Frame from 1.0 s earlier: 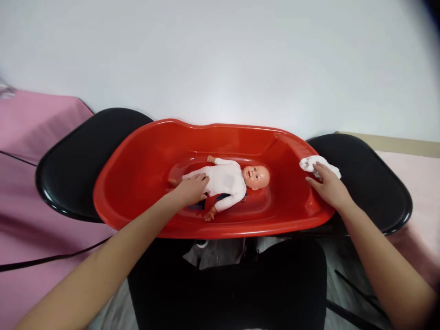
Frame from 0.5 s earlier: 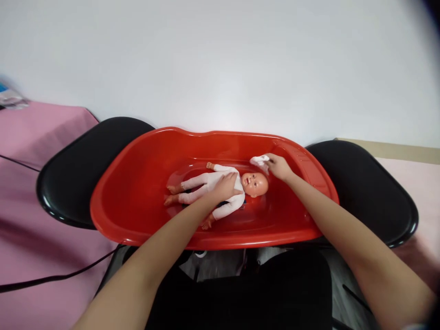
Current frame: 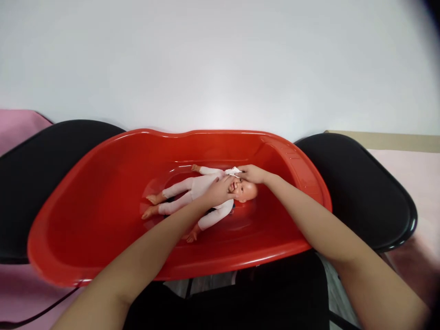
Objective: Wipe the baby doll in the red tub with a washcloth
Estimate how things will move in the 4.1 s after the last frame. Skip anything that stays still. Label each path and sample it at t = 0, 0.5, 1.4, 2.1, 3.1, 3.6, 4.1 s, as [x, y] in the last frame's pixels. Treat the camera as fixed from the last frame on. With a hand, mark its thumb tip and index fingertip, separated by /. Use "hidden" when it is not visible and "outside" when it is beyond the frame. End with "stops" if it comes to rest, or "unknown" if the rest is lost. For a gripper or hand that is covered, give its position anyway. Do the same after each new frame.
white washcloth: [235, 172] [235, 173] [242, 172] [239, 174] [249, 180] [249, 183] [248, 184]
right hand: [235, 175]/[233, 178] [234, 173]/[233, 178] [242, 175]/[247, 180] [239, 178]/[243, 182] [243, 181]/[245, 177] [250, 197]/[237, 184] [249, 198]/[239, 184]

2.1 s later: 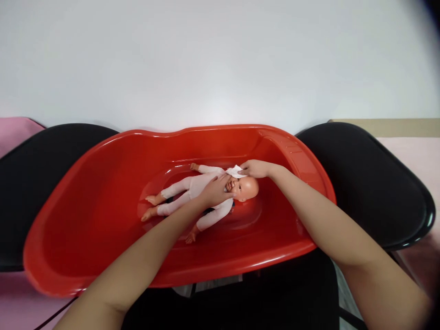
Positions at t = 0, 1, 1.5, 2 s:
white washcloth: [237, 171] [248, 177] [248, 181] [247, 182]
right hand: [237, 176]/[242, 179] [241, 179]/[244, 174] [249, 195]/[236, 182] [248, 196]/[238, 182]

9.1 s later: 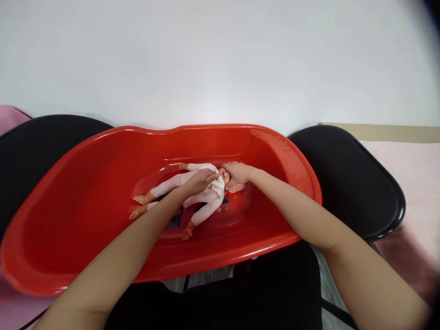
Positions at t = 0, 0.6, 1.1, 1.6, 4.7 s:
white washcloth: hidden [216, 182] [217, 179] [214, 188] [188, 178]
right hand: [225, 189]/[221, 175] [226, 190]/[222, 176] [226, 189]/[220, 172] [225, 190]/[222, 174] [219, 187]/[212, 170]

